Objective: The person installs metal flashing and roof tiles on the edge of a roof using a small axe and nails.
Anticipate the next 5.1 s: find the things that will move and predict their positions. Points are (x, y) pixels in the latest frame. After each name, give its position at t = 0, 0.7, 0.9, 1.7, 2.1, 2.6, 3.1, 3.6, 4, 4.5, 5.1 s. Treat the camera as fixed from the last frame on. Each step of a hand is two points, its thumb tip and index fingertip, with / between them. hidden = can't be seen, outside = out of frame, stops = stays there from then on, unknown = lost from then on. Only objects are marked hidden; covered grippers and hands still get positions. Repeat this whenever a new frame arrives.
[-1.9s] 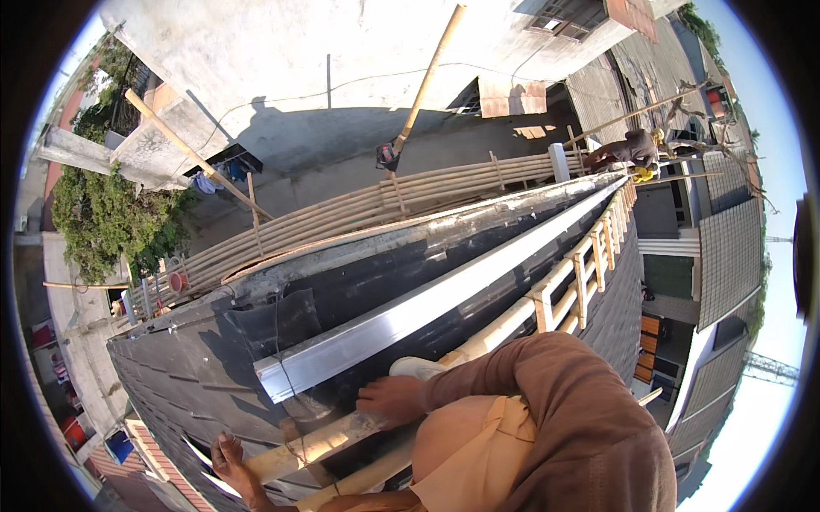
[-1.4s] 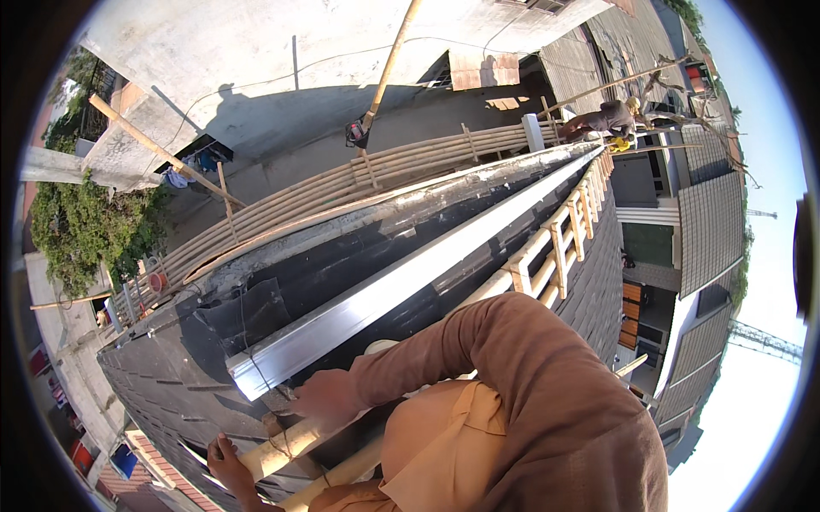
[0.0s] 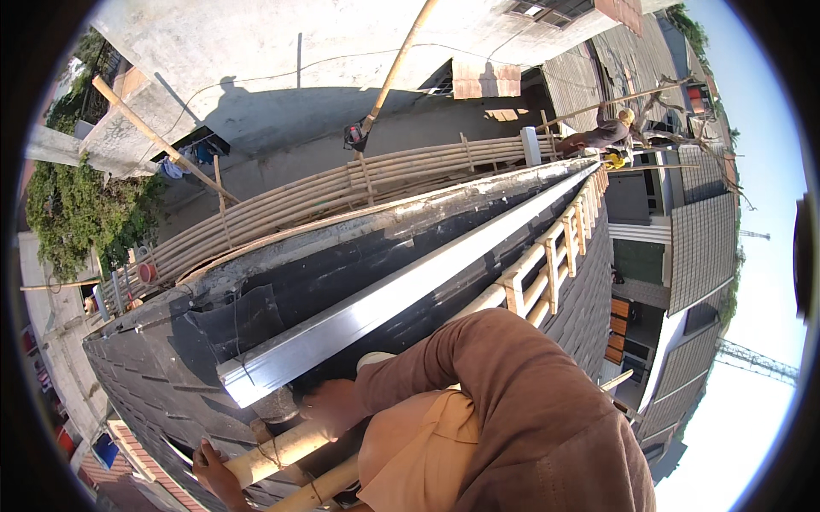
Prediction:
left hand: (202, 441)/(213, 450) (210, 439)/(217, 444) (208, 433)/(212, 438) (205, 415)/(205, 410) (198, 419)/(205, 417) (205, 431)/(210, 433) (203, 438)/(207, 440) (199, 432)/(210, 441) (204, 432)/(193, 428) (206, 431)/(199, 430) (204, 436)/(203, 437)
right hand: (336, 435)/(310, 413) (345, 429)/(321, 408) (345, 421)/(322, 396) (325, 409)/(292, 398) (304, 442)/(265, 437) outside outside outside outside outside outside

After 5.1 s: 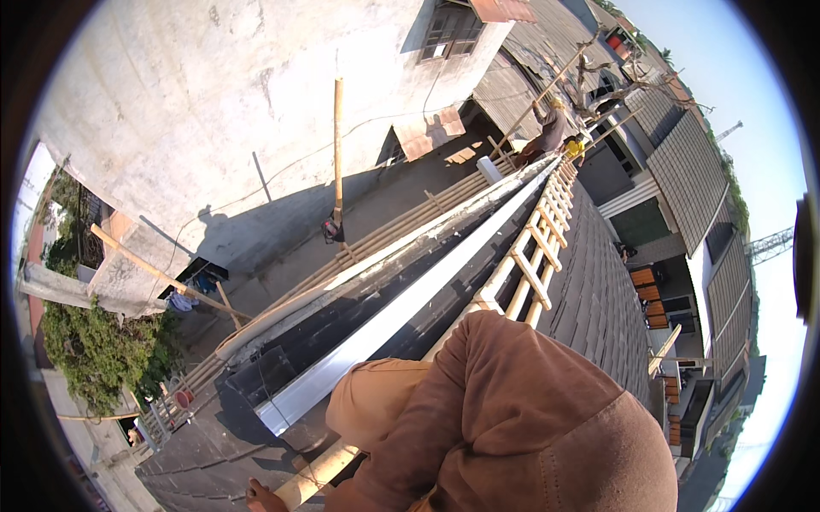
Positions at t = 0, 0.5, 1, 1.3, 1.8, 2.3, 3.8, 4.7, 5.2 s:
left hand: (255, 480)/(256, 485) (261, 485)/(247, 477) (259, 485)/(249, 477) (259, 484)/(248, 476) (256, 482)/(242, 472) (262, 487)/(250, 480) (255, 478)/(261, 484) (254, 480)/(262, 485) (259, 479)/(271, 487)
right hand: outside outside/(317, 511) (329, 504)/(313, 495) (330, 503)/(314, 495) (341, 507)/(324, 500) outside/(342, 511) outside outside outside

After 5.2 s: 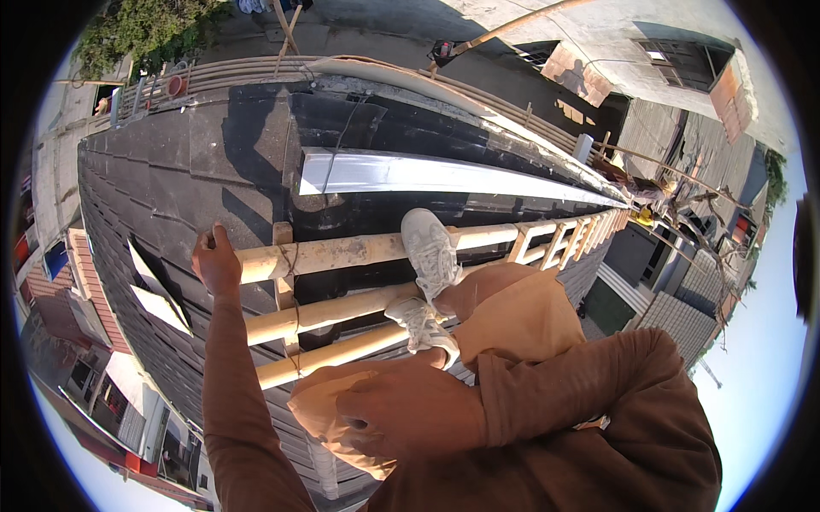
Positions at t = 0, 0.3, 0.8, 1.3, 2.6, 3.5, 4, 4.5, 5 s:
left hand: (219, 225)/(222, 240) (218, 229)/(220, 238) (220, 229)/(223, 241) (219, 225)/(219, 231) (219, 220)/(215, 224) (215, 221)/(211, 228) (207, 226)/(205, 233) (245, 259)/(217, 274) (395, 276)/(372, 268)
right hand: (360, 437)/(363, 412) (396, 461)/(404, 448) (376, 398)/(381, 370) (545, 431)/(548, 420) (365, 277)/(357, 238) (357, 264)/(353, 232) (353, 262)/(347, 231) (328, 254)/(326, 226) (364, 261)/(363, 232)

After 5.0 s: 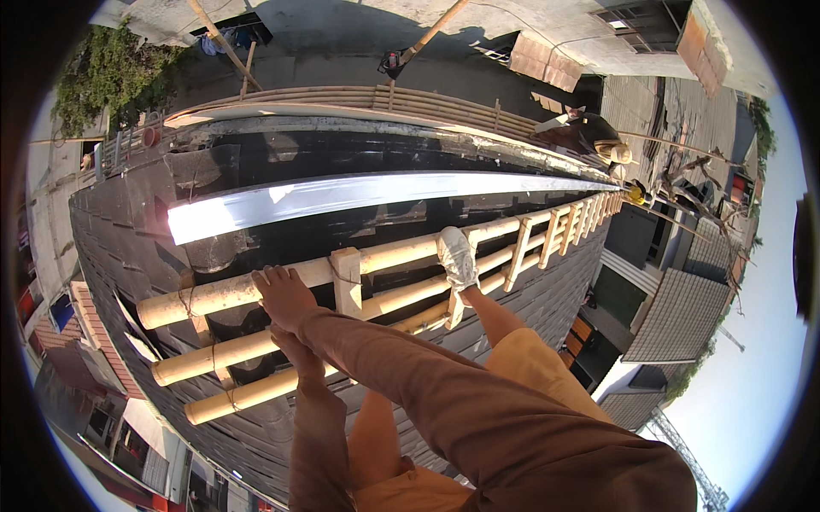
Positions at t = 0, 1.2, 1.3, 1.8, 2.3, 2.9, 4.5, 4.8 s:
left hand: (303, 310)/(286, 303) (306, 253)/(313, 263) (305, 253)/(313, 262) (309, 253)/(317, 262) (309, 256)/(319, 263) (313, 250)/(302, 277) (335, 289)/(291, 303) (338, 300)/(292, 309)
right hand: (268, 299)/(263, 270) (452, 384)/(450, 368) (452, 378)/(450, 364) (464, 374)/(462, 360) (468, 362)/(464, 350) (470, 335)/(465, 319) (525, 210)/(524, 201) (481, 214)/(483, 204)

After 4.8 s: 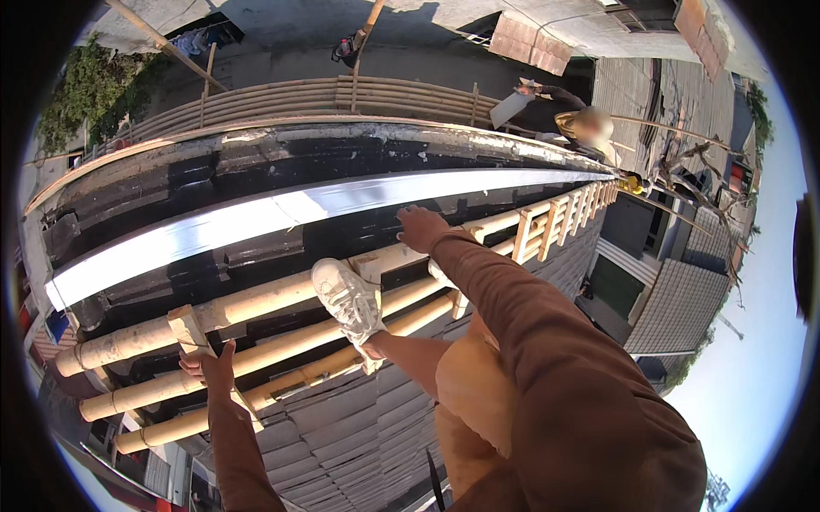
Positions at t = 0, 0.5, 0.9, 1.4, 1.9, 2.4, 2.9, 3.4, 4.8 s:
left hand: (226, 343)/(181, 352) (210, 350)/(184, 350) (206, 346)/(184, 346) (201, 342)/(180, 342) (189, 346)/(168, 346) (177, 349)/(159, 365) (339, 276)/(313, 312) (311, 281)/(288, 307) (306, 292)/(276, 310)
right hand: (394, 236)/(402, 219) (358, 274)/(363, 257) (360, 272)/(359, 263) (357, 274)/(357, 259) (348, 268)/(355, 256) (334, 279)/(341, 266) (477, 265)/(474, 252) (515, 288)/(514, 281) (532, 260)/(527, 251)

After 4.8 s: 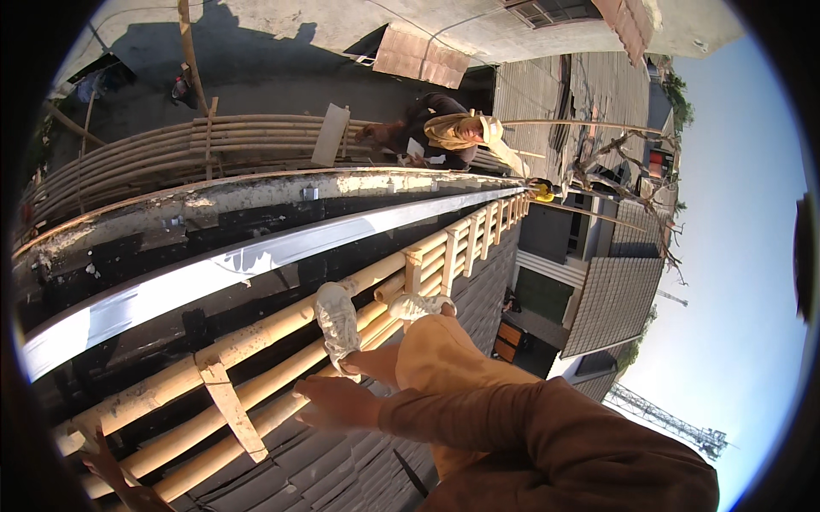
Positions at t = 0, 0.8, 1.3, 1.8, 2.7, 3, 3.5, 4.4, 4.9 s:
long thin fascia board: (237, 178) (237, 178) (237, 178) (237, 178) (237, 178) (237, 178) (237, 178) (237, 178) (300, 168)
left hand: (95, 431)/(82, 447) (224, 360)/(191, 381) (219, 372)/(186, 376) (210, 379)/(181, 386) (205, 378)/(178, 386) (203, 380)/(177, 387) (202, 384)/(175, 390) (360, 202)/(359, 182) (358, 172)/(356, 163)
right hand: (304, 415)/(302, 393) (311, 412)/(307, 384) (348, 272)/(351, 259) (356, 300)/(350, 282) (344, 282)/(343, 283) (345, 284)/(342, 282) (353, 289)/(351, 285) (367, 272)/(367, 268) (358, 158)/(359, 158)

